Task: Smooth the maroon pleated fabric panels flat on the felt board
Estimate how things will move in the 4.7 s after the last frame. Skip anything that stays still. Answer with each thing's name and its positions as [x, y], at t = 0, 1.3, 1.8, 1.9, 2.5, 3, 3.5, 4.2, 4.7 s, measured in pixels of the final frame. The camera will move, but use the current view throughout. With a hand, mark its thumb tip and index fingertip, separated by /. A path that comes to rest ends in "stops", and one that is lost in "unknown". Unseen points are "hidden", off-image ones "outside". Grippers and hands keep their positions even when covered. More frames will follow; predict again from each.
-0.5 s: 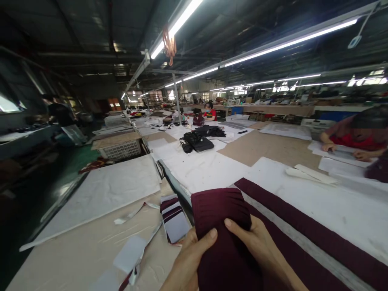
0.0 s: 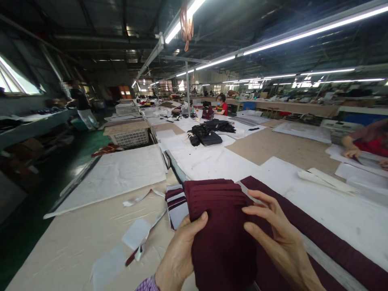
stack of maroon fabric panels: [221, 233] [209, 224] [197, 207] [197, 204] [206, 225] [205, 220] stops
left hand: [209, 214]/[212, 205] [203, 216]/[202, 206] [187, 204]/[187, 198] [186, 204]/[187, 197] [199, 217]/[199, 210] [200, 215]/[199, 206] [199, 219]/[198, 211] [200, 218]/[200, 209] [197, 221]/[197, 211]
right hand: [247, 221]/[244, 213] [228, 220]/[231, 229] unknown

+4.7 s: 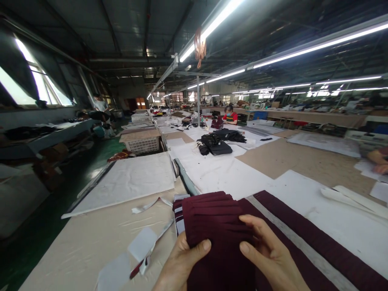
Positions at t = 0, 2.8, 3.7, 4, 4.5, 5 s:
stack of maroon fabric panels: [218, 241] [228, 238] [220, 250] [217, 246] [213, 245] [214, 248]
left hand: [212, 240]/[212, 227] [219, 252]/[215, 221] [209, 248]/[213, 228] [201, 225]/[205, 210] [180, 213]/[194, 203] [178, 217]/[197, 207]
right hand: [240, 238]/[239, 221] [245, 230]/[242, 234] [241, 244]/[236, 218] [231, 232]/[227, 217] [225, 236]/[219, 220] [229, 232]/[224, 213]

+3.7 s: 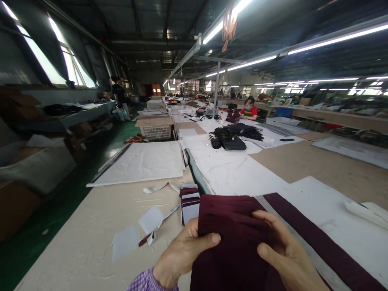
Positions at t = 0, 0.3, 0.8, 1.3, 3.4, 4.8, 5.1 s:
stack of maroon fabric panels: [233, 242] [230, 237] [226, 236] [227, 239] [223, 223] [233, 248] [229, 238]
left hand: [223, 238]/[228, 220] [216, 215]/[221, 202] [195, 199]/[209, 192] [194, 203]/[213, 197] [193, 191]/[209, 186] [225, 251]/[228, 222] [220, 234]/[220, 212]
right hand: [257, 241]/[252, 215] [246, 227]/[241, 212] [239, 230]/[233, 213] [243, 227]/[237, 207] [235, 219]/[228, 204] [256, 232]/[247, 211] [250, 238]/[233, 218]

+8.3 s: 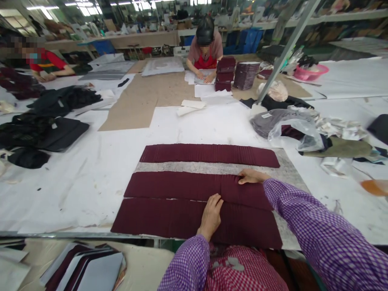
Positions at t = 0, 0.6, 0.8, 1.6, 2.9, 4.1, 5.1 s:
stack of maroon fabric panels: [238, 189] [238, 190] [239, 191] [242, 190] [246, 191] [247, 192] [250, 191]
left hand: [216, 209]/[225, 201] [218, 205]/[223, 200] [222, 199]/[225, 192] [235, 196]/[243, 189] [238, 197]/[244, 191] [242, 200]/[243, 191] [241, 200]/[243, 191]
right hand: [238, 183]/[238, 182] [238, 182]/[239, 181] [238, 182]/[239, 181] [237, 181]/[238, 180] [246, 177]/[247, 176] [247, 177]/[247, 176] [266, 187]/[267, 184]

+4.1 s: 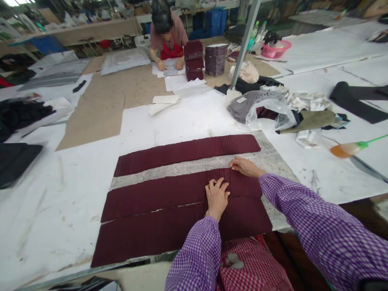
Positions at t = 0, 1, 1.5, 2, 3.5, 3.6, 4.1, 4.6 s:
left hand: [229, 193]/[229, 183] [228, 193]/[229, 183] [229, 193]/[229, 184] [228, 193]/[228, 184] [228, 192]/[232, 183] [229, 192]/[233, 183] [180, 206]/[184, 199] [227, 196]/[230, 185]
right hand: [231, 167]/[231, 166] [251, 173]/[252, 169] [245, 172]/[246, 170] [240, 171]/[239, 166] [238, 170]/[237, 165] [234, 172]/[232, 168] [223, 177]/[220, 171] [227, 169]/[227, 158]

